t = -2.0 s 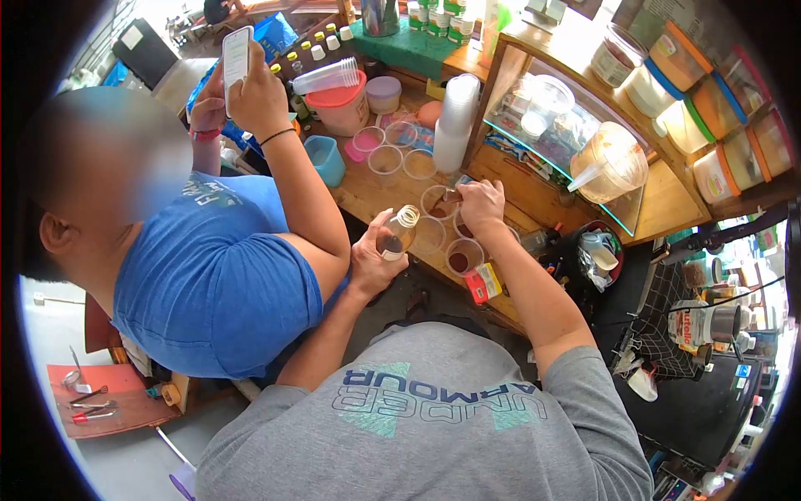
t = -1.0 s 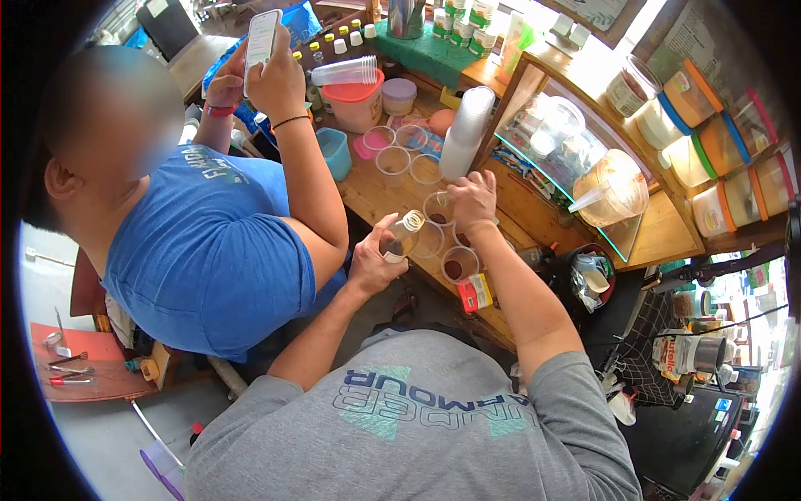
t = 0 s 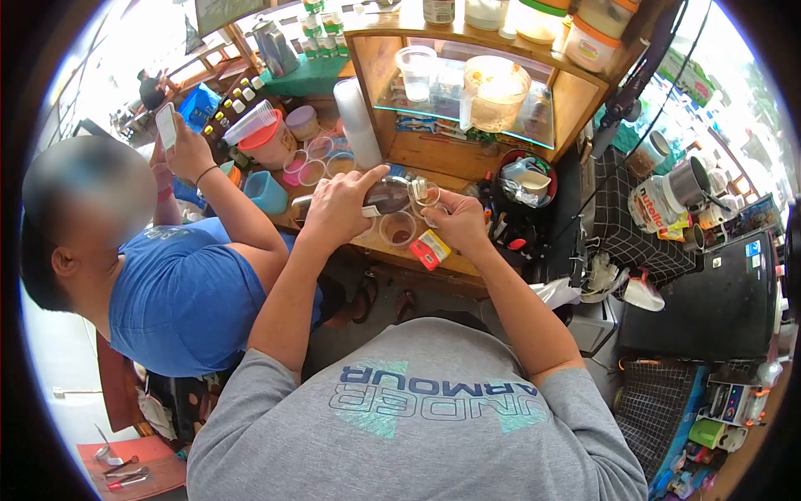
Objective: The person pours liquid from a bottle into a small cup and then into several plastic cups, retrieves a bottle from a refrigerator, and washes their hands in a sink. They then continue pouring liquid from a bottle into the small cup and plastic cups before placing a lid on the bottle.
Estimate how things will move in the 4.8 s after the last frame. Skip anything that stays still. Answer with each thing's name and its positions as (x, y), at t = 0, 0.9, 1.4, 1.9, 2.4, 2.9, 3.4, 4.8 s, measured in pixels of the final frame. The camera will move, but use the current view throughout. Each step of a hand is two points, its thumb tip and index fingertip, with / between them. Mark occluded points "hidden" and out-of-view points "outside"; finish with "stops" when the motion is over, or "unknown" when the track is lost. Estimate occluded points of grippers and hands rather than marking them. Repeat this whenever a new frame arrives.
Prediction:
dark syrup bottle: (373, 198) (378, 195) (374, 191) (374, 189) (374, 188) (373, 189) (369, 188) (328, 266)
small clear measuring cup: (427, 197) (434, 197) (430, 193) (428, 192) (430, 192) (429, 193) (427, 192) (377, 203)
left hand: (366, 212)/(385, 166) (367, 206)/(391, 160) (366, 207)/(388, 158) (358, 202)/(385, 156) (358, 204)/(382, 156) (359, 203)/(382, 156) (354, 202)/(379, 154) (348, 278)/(319, 245)
right hand: (424, 210)/(425, 192) (427, 210)/(427, 190) (424, 207)/(424, 185) (422, 208)/(420, 185) (421, 207)/(420, 183) (421, 207)/(419, 183) (418, 205)/(416, 183) (374, 215)/(370, 197)

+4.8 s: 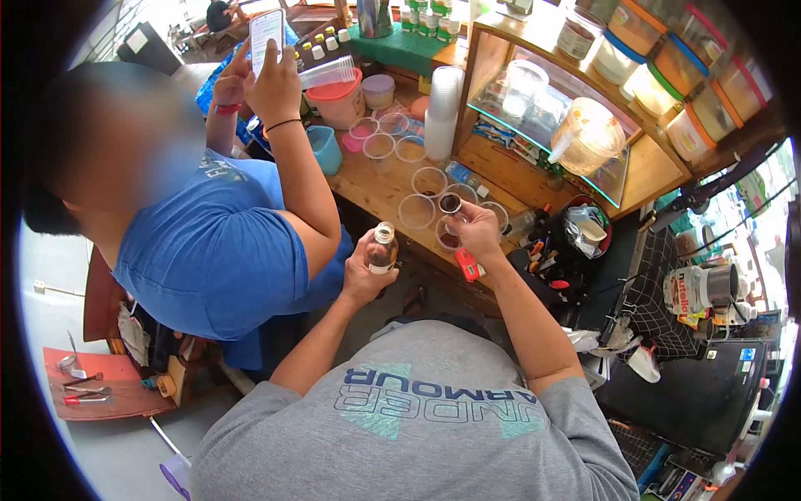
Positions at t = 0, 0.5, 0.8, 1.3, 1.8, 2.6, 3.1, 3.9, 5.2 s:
dark syrup bottle: (380, 250) (371, 262) (380, 253) (386, 242) (387, 245) (387, 246) (390, 244) (426, 247) (583, 360)
small clear measuring cup: (451, 204) (431, 199) (423, 200) (412, 199) (424, 170) (450, 103) (544, 1) (538, 14) (538, 14)
white bottle cap: hidden hidden hidden hidden hidden (626, 86) (626, 86) hidden (638, 370)
left hand: (397, 269)/(377, 226) (386, 275)/(367, 239) (393, 264)/(375, 230) (401, 253)/(380, 218) (402, 256)/(383, 219) (404, 257)/(385, 221) (410, 256)/(391, 216) (484, 169)/(481, 117) (545, 379)/(593, 347)
right hand: (444, 216)/(445, 196) (440, 202)/(437, 199) (432, 199)/(430, 198) (420, 202)/(421, 202) (415, 202)/(416, 200) (445, 104)/(454, 86) (526, 9)/(547, 8) (614, 81)/(632, 99) (611, 374)/(633, 349)

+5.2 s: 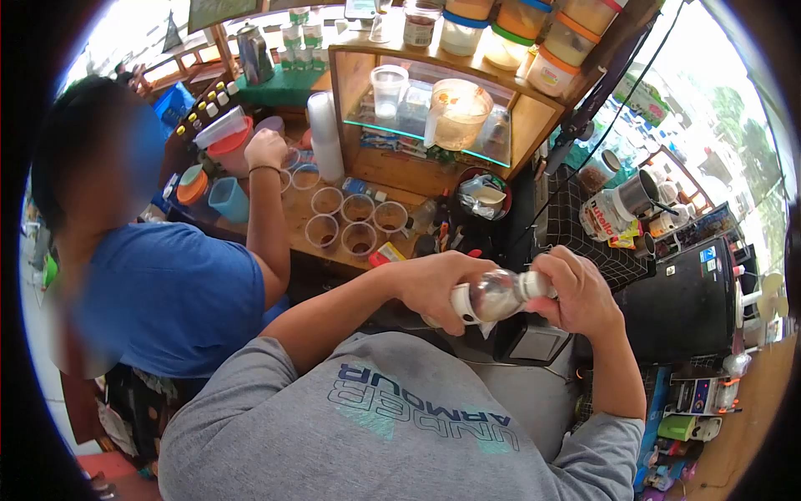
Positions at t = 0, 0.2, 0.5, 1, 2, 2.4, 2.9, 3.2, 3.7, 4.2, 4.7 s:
dark syrup bottle: (488, 298) (527, 281) (588, 266) (742, 160) hidden hidden hidden hidden hidden hidden hidden
left hand: (459, 329)/(501, 286) (498, 317)/(546, 271) (560, 292)/(590, 235) (627, 264)/(664, 193) (439, 329)/(433, 300) (447, 321)/(442, 296) (461, 213)/(458, 194) (372, 47)/(360, 33) (354, 4)/outside (352, 26)/outside (359, 8)/outside
right hand: (521, 300)/(535, 269) (567, 258)/(588, 272) (627, 223)/(634, 260) unknown

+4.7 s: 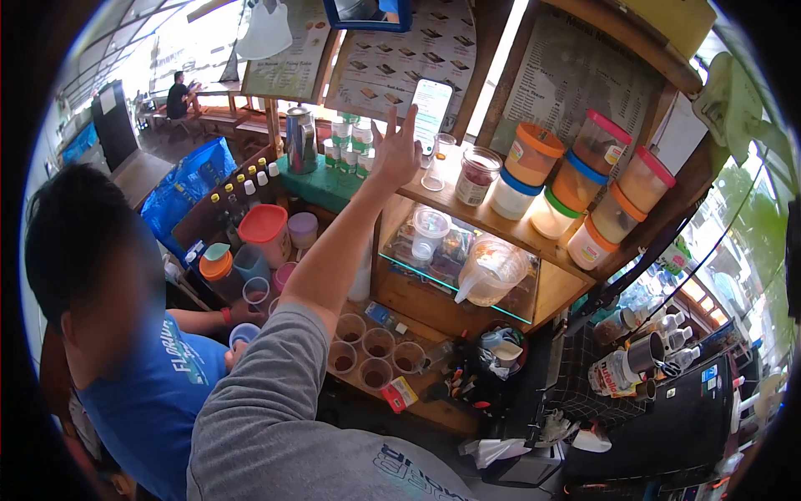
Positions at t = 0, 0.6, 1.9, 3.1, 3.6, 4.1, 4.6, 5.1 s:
mini fridge door: hidden hidden (645, 386) (645, 379) (656, 358) (653, 348) (654, 360) (657, 417)
white and blue milk carton: hidden hidden hidden (639, 411) (630, 394) (642, 392) (655, 437) outside
left hand: (417, 140)/(412, 102) (399, 133)/(379, 112) outside (596, 493)/(592, 488) (630, 401)/(628, 391) (638, 396)/(639, 391) (648, 445)/(647, 443) outside
right hand: (522, 489)/(513, 495) outside (655, 401)/(661, 391) (675, 384)/(679, 376) (679, 387)/(681, 378) (684, 372)/(685, 365) (688, 375)/(687, 373) (685, 369)/(687, 351)

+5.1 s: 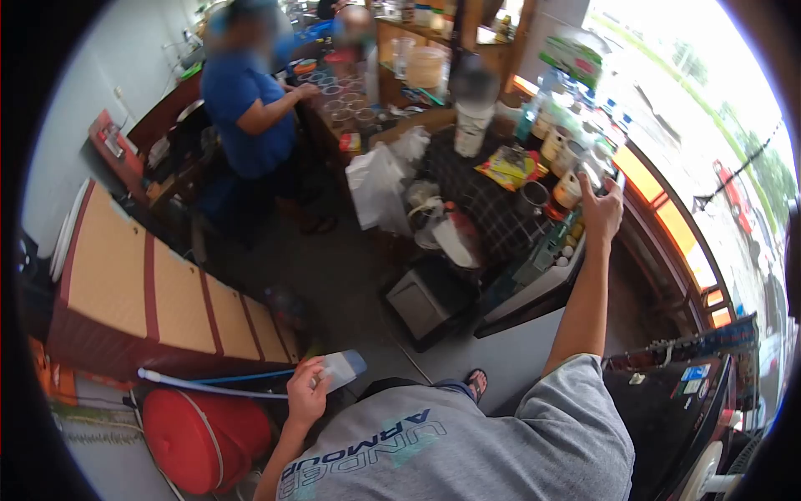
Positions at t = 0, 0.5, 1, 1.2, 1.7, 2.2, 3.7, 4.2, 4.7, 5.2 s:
small clear measuring cup: hidden hidden hidden hidden (407, 14) (407, 14) (405, 10) (346, 55) (344, 113) (342, 108)
amber syrup bottle with white cap: (569, 189) (575, 183) (603, 198) (620, 229) (439, 227) (375, 178) (358, 189) (363, 184) (353, 179) (347, 211)
mini fridge door: (551, 269) (563, 234) hidden hidden hidden hidden hidden hidden hidden hidden
white and blue milk carton: (338, 369) (269, 289) (282, 134) (310, 90) (390, 88) (393, 99) stops
left hand: (331, 374)/(323, 368) (255, 286)/(251, 280) (270, 122)/(270, 118) (296, 77)/(296, 77) (391, 81)/(394, 78) (395, 93)/(398, 93) (400, 11)/(397, 7) (342, 52)/(346, 48) (336, 101)/(337, 102) (338, 97)/(339, 97)
right hand: (584, 173)/(610, 177) (568, 164)/(592, 177) (599, 174)/(621, 194) (620, 200)/(639, 220) (439, 186)/(461, 204) (371, 152)/(387, 155) (355, 168)/(362, 166) (350, 165)/(376, 163) (338, 164)/(364, 158) (336, 189)/(362, 189)

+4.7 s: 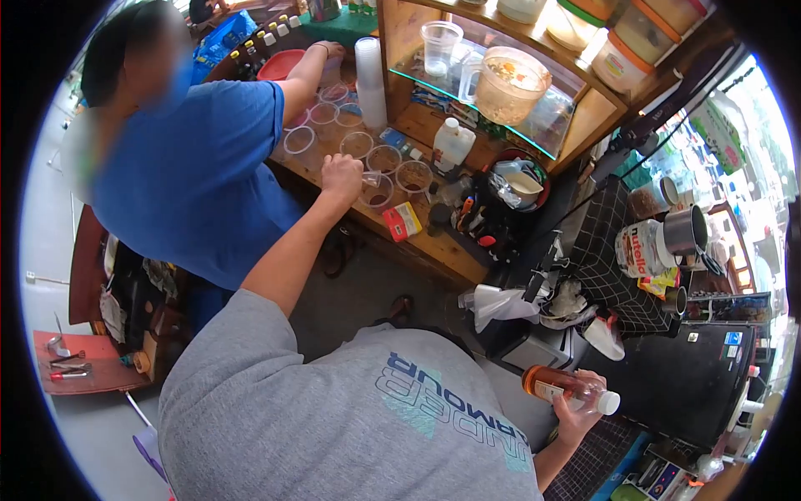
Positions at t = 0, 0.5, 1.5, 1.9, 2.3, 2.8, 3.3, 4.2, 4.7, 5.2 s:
small clear measuring cup: (370, 180) (373, 182) hidden hidden outside outside outside outside outside (439, 428)
amber syrup bottle with white cap: (566, 390) (558, 407) (522, 499) outside outside outside outside outside outside (574, 445)
left hand: (354, 171)/(355, 170) (366, 172)/(365, 169) outside outside outside outside outside outside outside (474, 433)/(463, 428)
right hand: (555, 394)/(584, 372) (550, 406)/(575, 391) outside/(503, 498) outside outside outside outside outside outside (566, 456)/(565, 438)

